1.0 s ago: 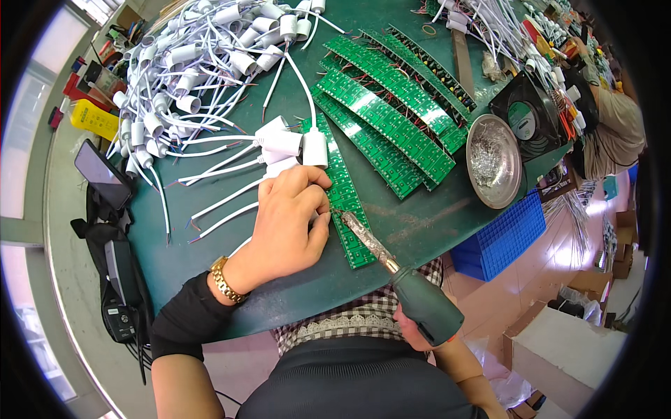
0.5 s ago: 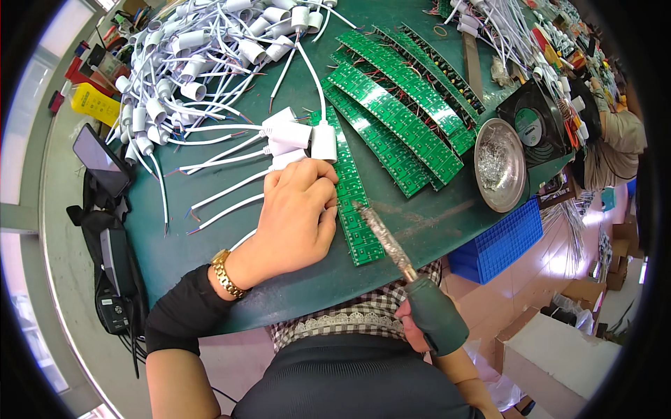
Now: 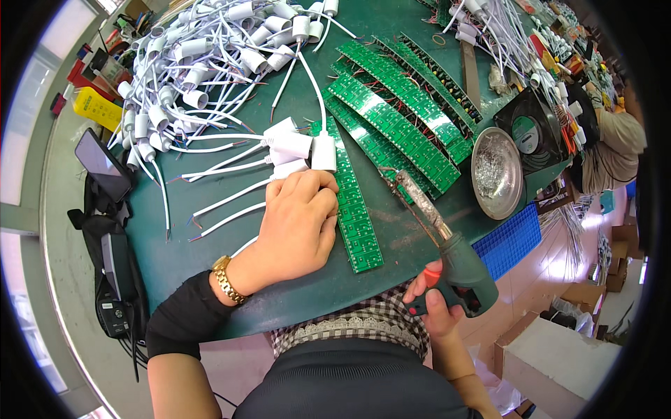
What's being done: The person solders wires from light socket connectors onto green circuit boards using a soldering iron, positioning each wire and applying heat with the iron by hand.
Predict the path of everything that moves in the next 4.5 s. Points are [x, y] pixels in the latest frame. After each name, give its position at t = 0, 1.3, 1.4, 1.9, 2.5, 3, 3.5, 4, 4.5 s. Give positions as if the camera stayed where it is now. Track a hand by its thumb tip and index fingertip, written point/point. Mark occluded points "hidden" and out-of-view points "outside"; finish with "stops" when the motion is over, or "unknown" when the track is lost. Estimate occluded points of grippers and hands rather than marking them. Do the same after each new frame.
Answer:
soldering gun with dark green handle: [451, 249] [433, 243] [437, 245] [433, 254] [442, 259] [417, 291] [406, 296] [417, 294] [413, 292]
white light socket with cable: hidden hidden [258, 59] [31, 163] [324, 244] [323, 235] stops
left hand: [326, 221]/[330, 214] [254, 74]/[266, 62] [250, 69]/[264, 55] unknown
right hand: [427, 295]/[430, 262] [415, 289]/[415, 259] [416, 288]/[417, 258] [411, 298]/[411, 263] [416, 301]/[417, 266] [402, 322]/[406, 312] [396, 336]/[404, 319] [409, 323]/[406, 309] [407, 322]/[405, 317]

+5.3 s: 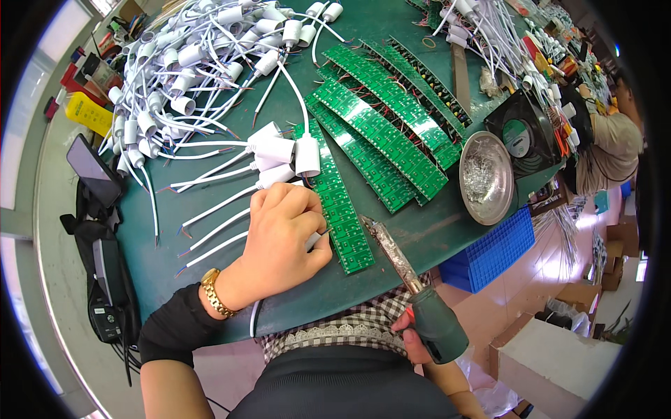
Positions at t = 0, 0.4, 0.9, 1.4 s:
soldering gun with dark green handle: [419, 295] [420, 294] [412, 292] [402, 290]
white light socket with cable: [311, 241] [313, 244] [298, 244] [303, 242]
right hand: [399, 333]/[404, 310] [402, 328]/[405, 307] [400, 322]/[398, 313] [384, 335]/[387, 317]

